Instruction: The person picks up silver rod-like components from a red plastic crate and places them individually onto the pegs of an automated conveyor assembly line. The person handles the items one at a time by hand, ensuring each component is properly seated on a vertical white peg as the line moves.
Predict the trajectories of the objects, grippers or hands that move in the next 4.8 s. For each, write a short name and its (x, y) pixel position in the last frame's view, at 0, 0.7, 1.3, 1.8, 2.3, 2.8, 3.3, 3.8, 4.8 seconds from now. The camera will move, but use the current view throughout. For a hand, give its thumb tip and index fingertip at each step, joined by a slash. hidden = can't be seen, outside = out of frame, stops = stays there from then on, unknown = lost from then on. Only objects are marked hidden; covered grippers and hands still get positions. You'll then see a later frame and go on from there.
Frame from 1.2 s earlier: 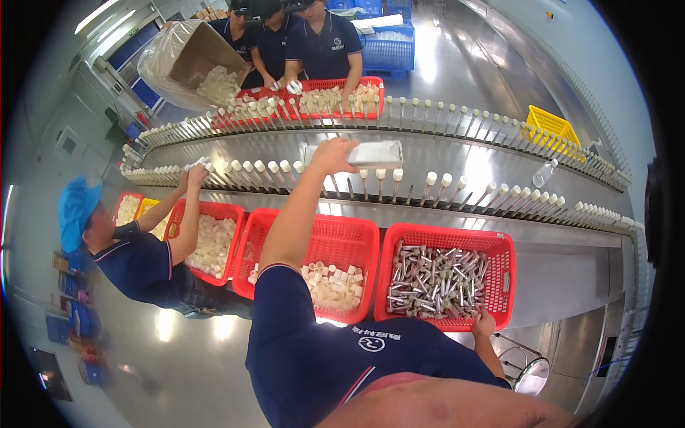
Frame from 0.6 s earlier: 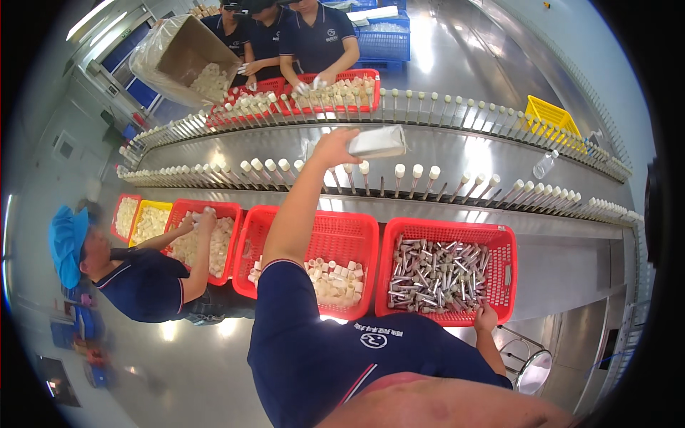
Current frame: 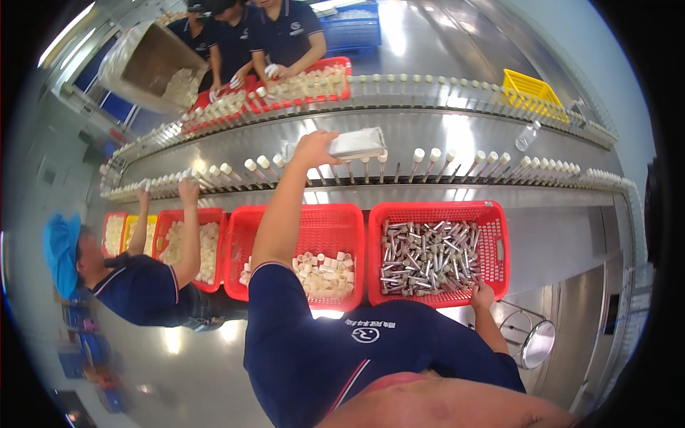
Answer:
silver-white rectangular pressing block: (340, 147) (363, 139) (354, 146) (352, 148) (347, 138) (350, 133) (343, 137) (350, 127) (349, 146)
left hand: (338, 162)/(335, 132) (361, 157)/(359, 125) (355, 164)/(355, 133) (353, 167)/(356, 135) (349, 156)/(348, 124) (351, 154)/(348, 120) (346, 156)/(344, 123) (352, 146)/(348, 112) (352, 162)/(349, 131)

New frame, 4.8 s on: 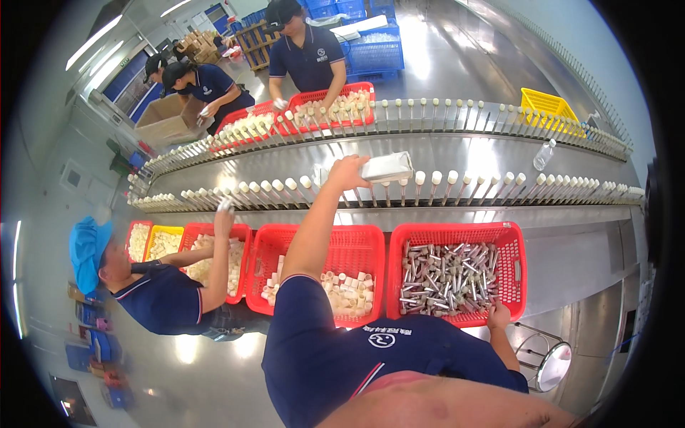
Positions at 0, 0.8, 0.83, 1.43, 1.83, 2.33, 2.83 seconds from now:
silver-white rectangular pressing block: (366, 170) (369, 166) (368, 171) (372, 168) (377, 175) (396, 169) (404, 183)
left hand: (369, 185)/(367, 157) (372, 183)/(370, 154) (371, 185)/(370, 156) (373, 184)/(374, 155) (377, 191)/(376, 163) (398, 186)/(397, 156) (409, 206)/(404, 167)
right hand: (493, 305)/(493, 306) (494, 306)/(494, 306) (494, 306)/(494, 305) (493, 304)/(492, 303) (492, 304)/(491, 303) (483, 300)/(486, 295) (420, 201)/(409, 158)

